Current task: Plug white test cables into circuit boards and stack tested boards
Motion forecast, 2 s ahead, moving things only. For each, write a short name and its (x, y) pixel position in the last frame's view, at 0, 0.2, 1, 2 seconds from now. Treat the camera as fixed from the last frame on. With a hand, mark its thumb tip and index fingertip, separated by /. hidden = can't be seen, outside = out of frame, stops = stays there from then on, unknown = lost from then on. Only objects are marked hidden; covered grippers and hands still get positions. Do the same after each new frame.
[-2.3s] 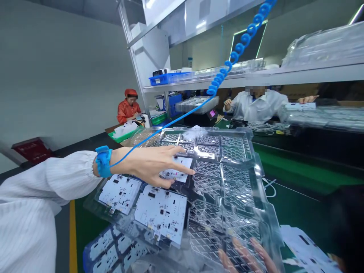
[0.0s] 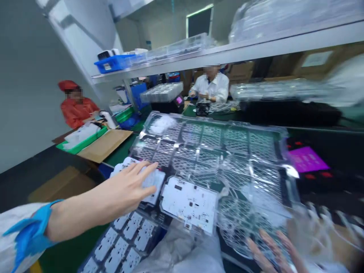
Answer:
clear plastic tray: (208, 174) (190, 168) (195, 165) (199, 169)
white circuit board: (149, 184) (149, 181) (153, 175) (179, 177)
white circuit board: (122, 171) (122, 171) (138, 164) (169, 171)
white circuit board: (189, 203) (189, 203) (189, 203) (198, 198)
left hand: (131, 192)/(147, 191) (138, 184)/(150, 186) (144, 186)/(159, 184) (179, 198)/(192, 193)

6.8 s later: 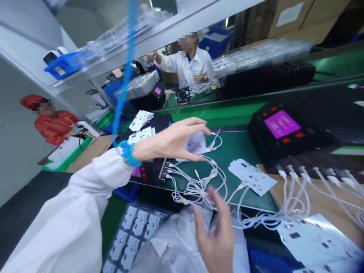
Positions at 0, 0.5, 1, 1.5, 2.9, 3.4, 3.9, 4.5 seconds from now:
stack of white circuit boards: (196, 143) (196, 140) (178, 133) hidden (139, 140) stops
left hand: (202, 161)/(210, 137) (189, 138)/(188, 120) (168, 133)/(169, 125) unknown
right hand: (197, 209)/(213, 191) (190, 138)/(199, 134) (195, 137)/(200, 135) (190, 149)/(192, 147) (209, 125)/(209, 128) (209, 127)/(207, 130) (210, 131)/(208, 132) (210, 130)/(207, 134)

